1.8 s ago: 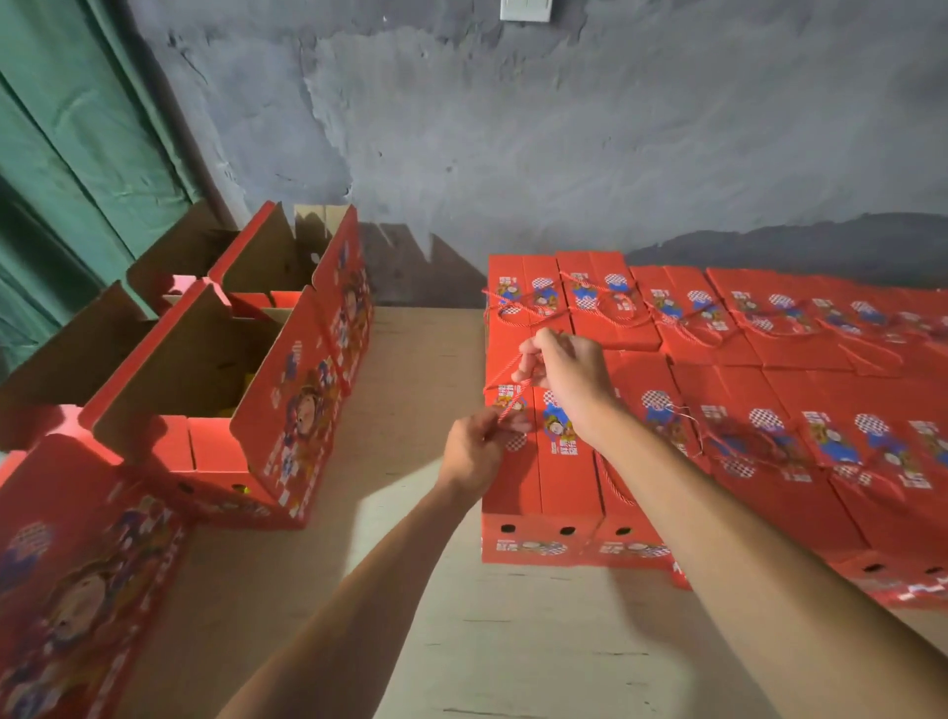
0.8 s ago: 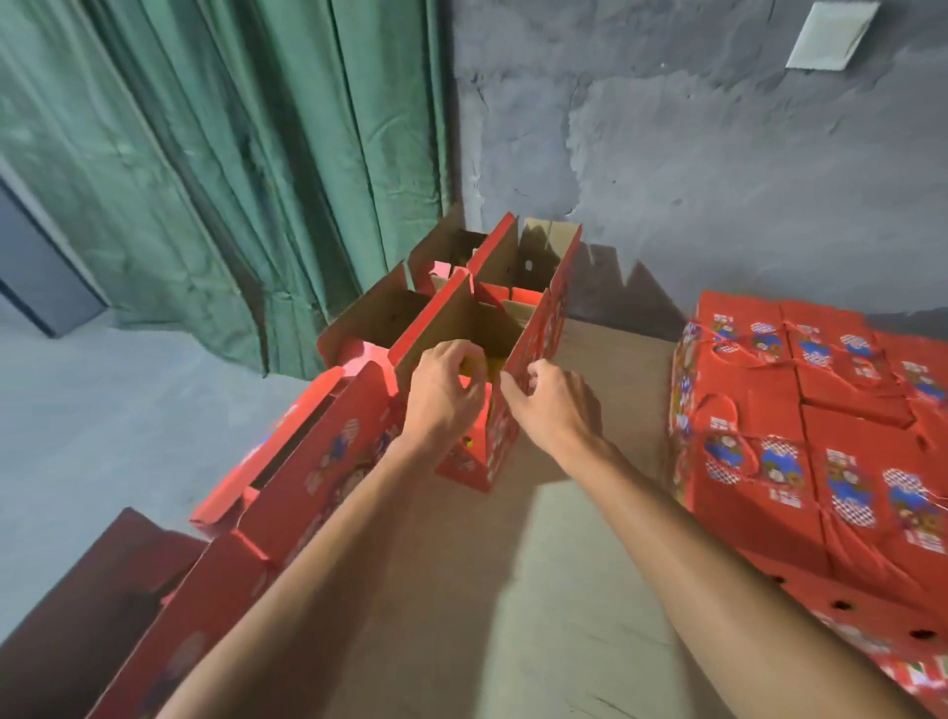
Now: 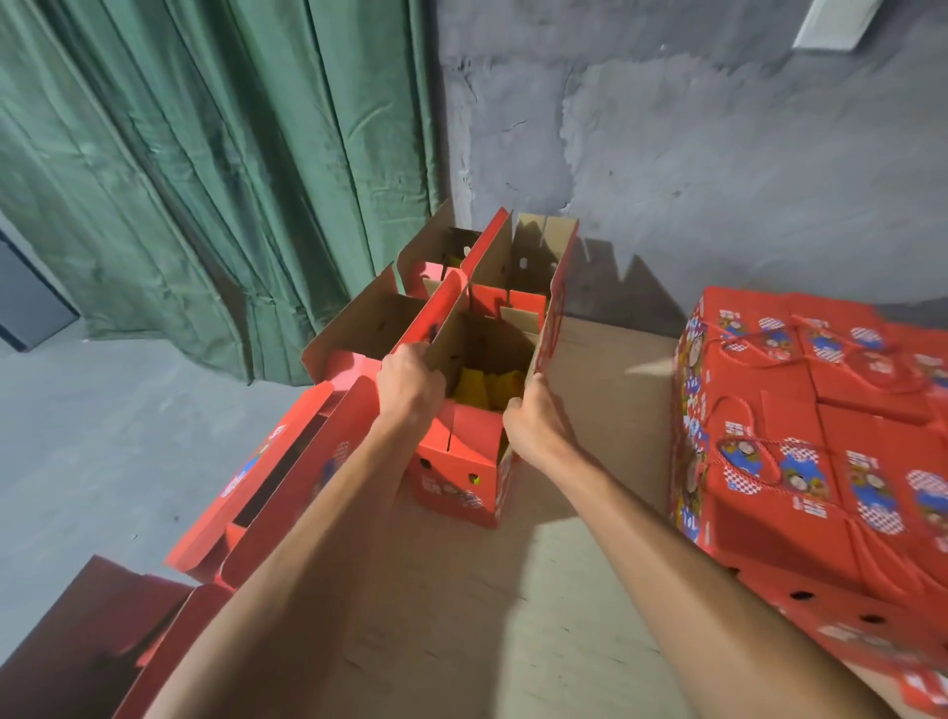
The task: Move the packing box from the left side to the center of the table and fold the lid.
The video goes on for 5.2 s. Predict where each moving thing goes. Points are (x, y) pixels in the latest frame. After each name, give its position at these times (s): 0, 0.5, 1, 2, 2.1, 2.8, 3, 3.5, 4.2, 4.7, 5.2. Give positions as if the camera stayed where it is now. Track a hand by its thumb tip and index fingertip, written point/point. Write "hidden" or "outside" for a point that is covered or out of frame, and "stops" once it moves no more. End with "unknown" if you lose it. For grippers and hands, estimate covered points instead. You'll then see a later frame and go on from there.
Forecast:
red fruit gift box with rope handles: (474, 408) (580, 661) outside hidden hidden outside outside outside outside outside outside
left hand: (416, 383)/(432, 350) (477, 622)/(522, 559) outside unknown
right hand: (522, 396)/(536, 377) (693, 672)/(701, 605) outside unknown

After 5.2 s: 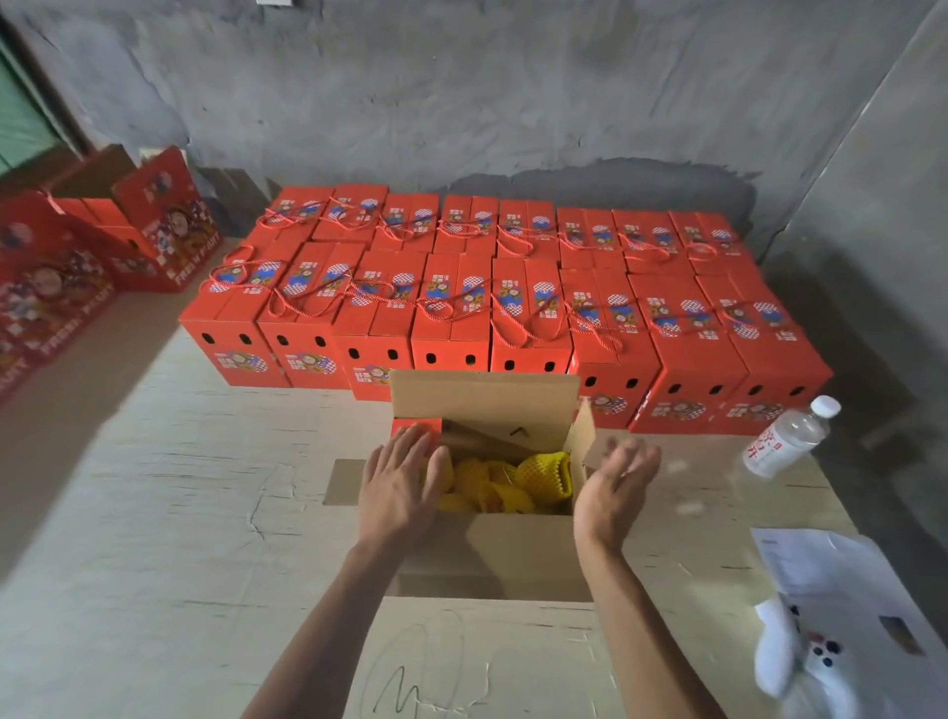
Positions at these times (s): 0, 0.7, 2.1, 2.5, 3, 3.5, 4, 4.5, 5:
red fruit gift box with rope handles: (489, 486) (483, 488) (491, 496) (484, 501) (472, 504) (480, 504) stops
left hand: (438, 452)/(432, 430) (414, 440)/(369, 393) (456, 464)/(427, 411) (457, 468)/(427, 416) (376, 464)/(310, 430) (425, 496)/(429, 478) (402, 492)/(427, 477) (387, 527)/(423, 473) (426, 519)/(424, 476)
right hand: (633, 444)/(656, 439) (543, 439)/(578, 398) (579, 400)/(596, 437) (541, 469)/(546, 431) (541, 472)/(547, 430) (542, 470)/(546, 431) (548, 480)/(547, 452) (606, 524)/(563, 483) (560, 519)/(564, 499)

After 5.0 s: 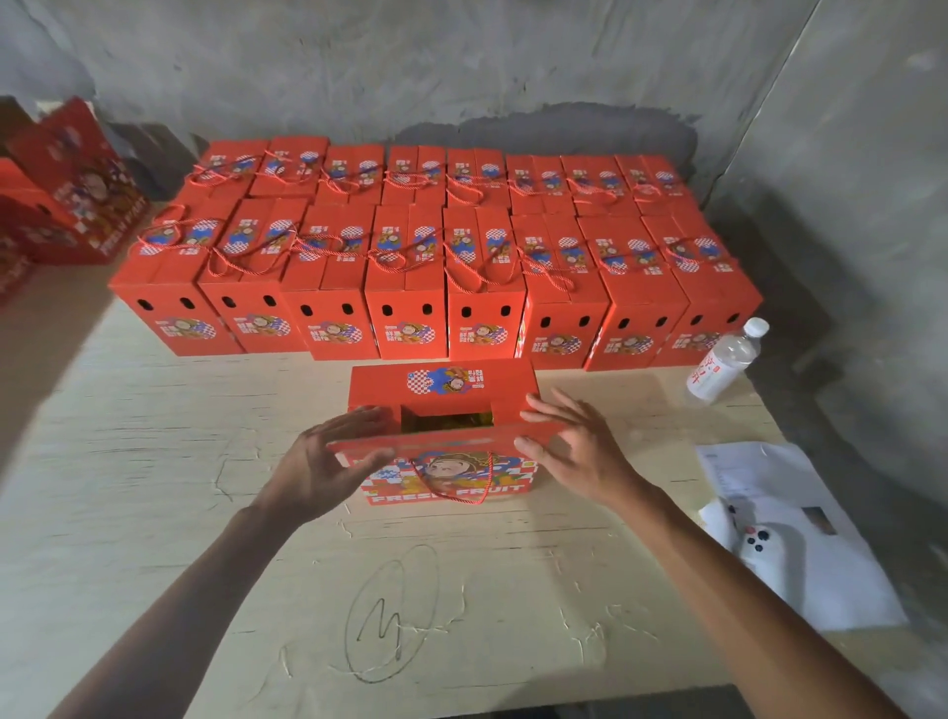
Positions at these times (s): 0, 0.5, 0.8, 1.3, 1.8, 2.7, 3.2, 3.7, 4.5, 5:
red fruit gift box with rope handles: (444, 434) (450, 431) (449, 427) (444, 429) (443, 429) (444, 425) (458, 442) (422, 454) (375, 483) (295, 538)
left hand: (390, 450)/(387, 415) (406, 389)/(365, 379) (414, 397)/(412, 395) (415, 396)/(408, 410) (423, 391)/(411, 399) (443, 386)/(423, 354) (418, 406)/(369, 379) (361, 367)/(357, 410) (333, 336)/(350, 372) (191, 401)/(196, 425)
right hand: (519, 442)/(524, 427) (520, 389)/(519, 374) (496, 390)/(503, 386) (500, 387)/(510, 400) (498, 391)/(503, 391) (481, 389)/(499, 356) (467, 379)/(512, 398) (452, 420)/(466, 453) (311, 401)/(331, 437) (241, 407)/(245, 440)

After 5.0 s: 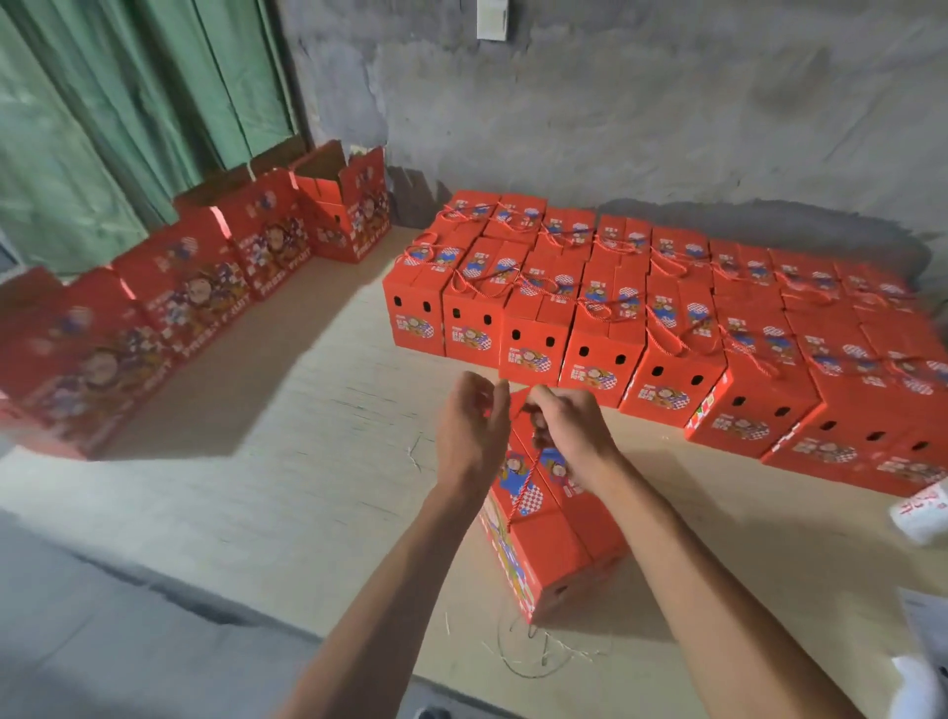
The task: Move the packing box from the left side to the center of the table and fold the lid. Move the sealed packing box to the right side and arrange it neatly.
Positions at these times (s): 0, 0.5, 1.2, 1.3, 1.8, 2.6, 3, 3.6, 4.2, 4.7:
red fruit gift box with rope handles: (551, 507) (355, 453) (282, 330) (295, 316) (365, 247) (428, 222) (418, 220) (421, 211) stops
left hand: (501, 379)/(498, 397) (308, 362)/(327, 346) (244, 253)/(262, 265) (275, 260)/(279, 251) (367, 217)/(355, 203) (420, 200)/(424, 195) (408, 190)/(410, 186) (308, 167)/(306, 157) (308, 170)/(309, 175) (259, 163)/(260, 172)
right hand: (528, 394)/(529, 419) (340, 332)/(319, 349) (268, 229)/(258, 237) (268, 211)/(272, 229) (345, 164)/(346, 172) (422, 165)/(418, 163) (389, 160)/(412, 175) (333, 165)/(346, 181) (357, 187)/(362, 193) (333, 183)/(329, 198)

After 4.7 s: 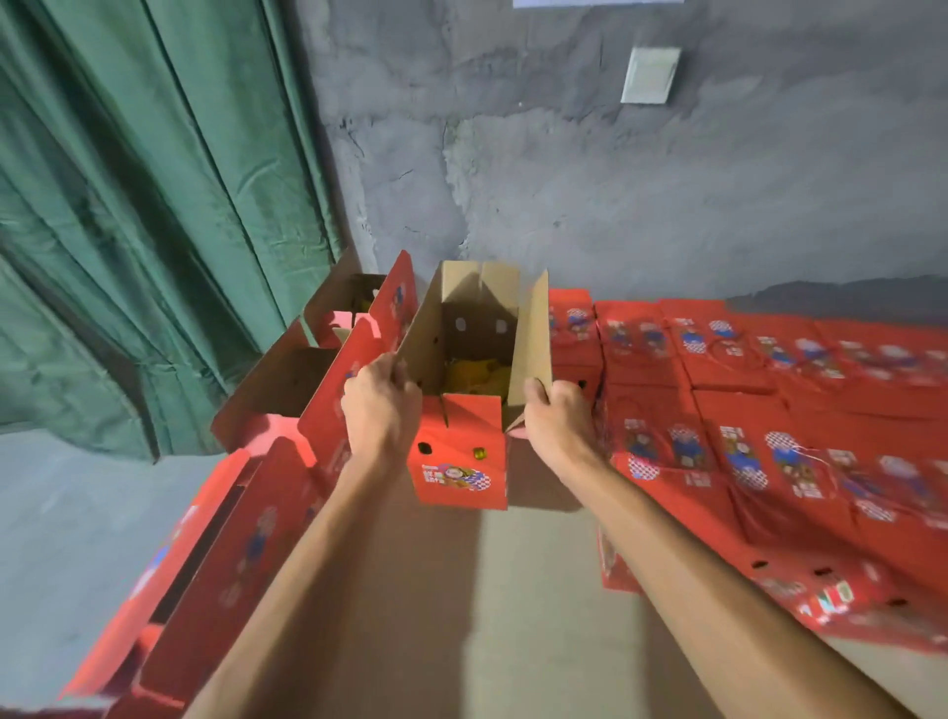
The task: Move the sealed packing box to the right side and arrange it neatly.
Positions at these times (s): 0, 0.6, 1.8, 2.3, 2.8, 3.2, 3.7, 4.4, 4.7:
red fruit gift box with rope handles: (474, 393) (574, 684) outside outside outside outside outside outside outside
left hand: (396, 367)/(404, 387) outside outside outside outside outside outside outside outside
right hand: (530, 381)/(532, 411) outside outside outside outside outside outside outside outside

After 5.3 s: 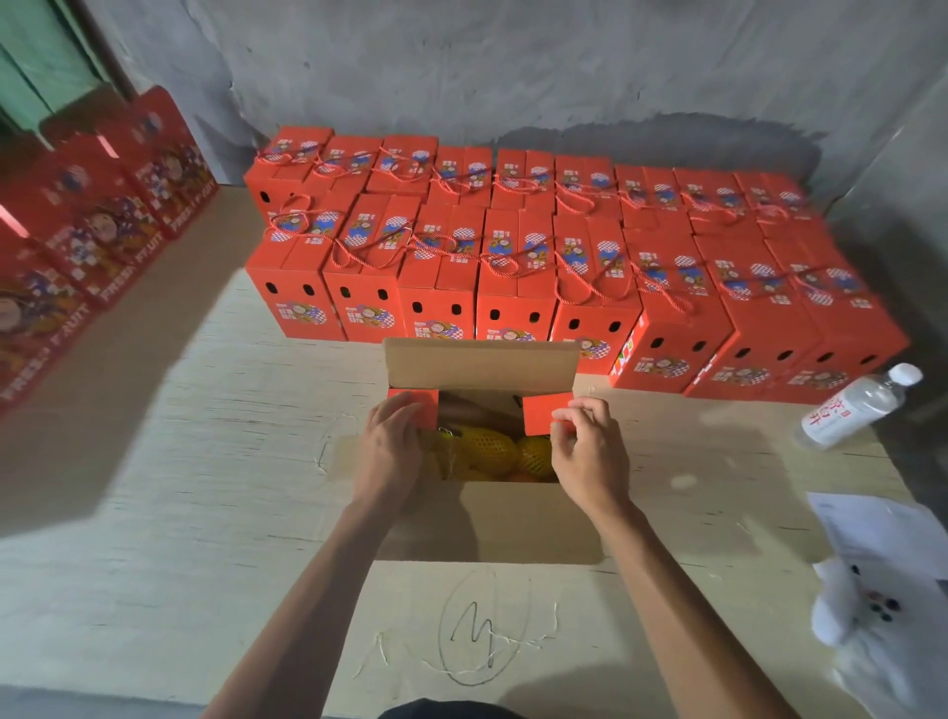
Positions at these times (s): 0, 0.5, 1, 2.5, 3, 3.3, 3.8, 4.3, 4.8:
red fruit gift box with rope handles: (484, 452) (482, 462) (479, 457) (476, 471) (480, 473) (479, 471) (481, 458) stops
left hand: (405, 421)/(420, 402) (417, 411)/(405, 385) (441, 430)/(441, 393) (378, 417)/(349, 385) (423, 462)/(432, 457) (393, 450)/(410, 452) (411, 509)/(401, 459) (447, 410)/(437, 389) (455, 436)/(445, 434)
right hand: (561, 428)/(561, 420) (559, 420)/(571, 382) (547, 435)/(557, 400) (555, 440)/(550, 401) (557, 440)/(549, 407) (562, 458)/(547, 435) (558, 505)/(554, 457) (540, 408)/(557, 377) (523, 430)/(535, 426)

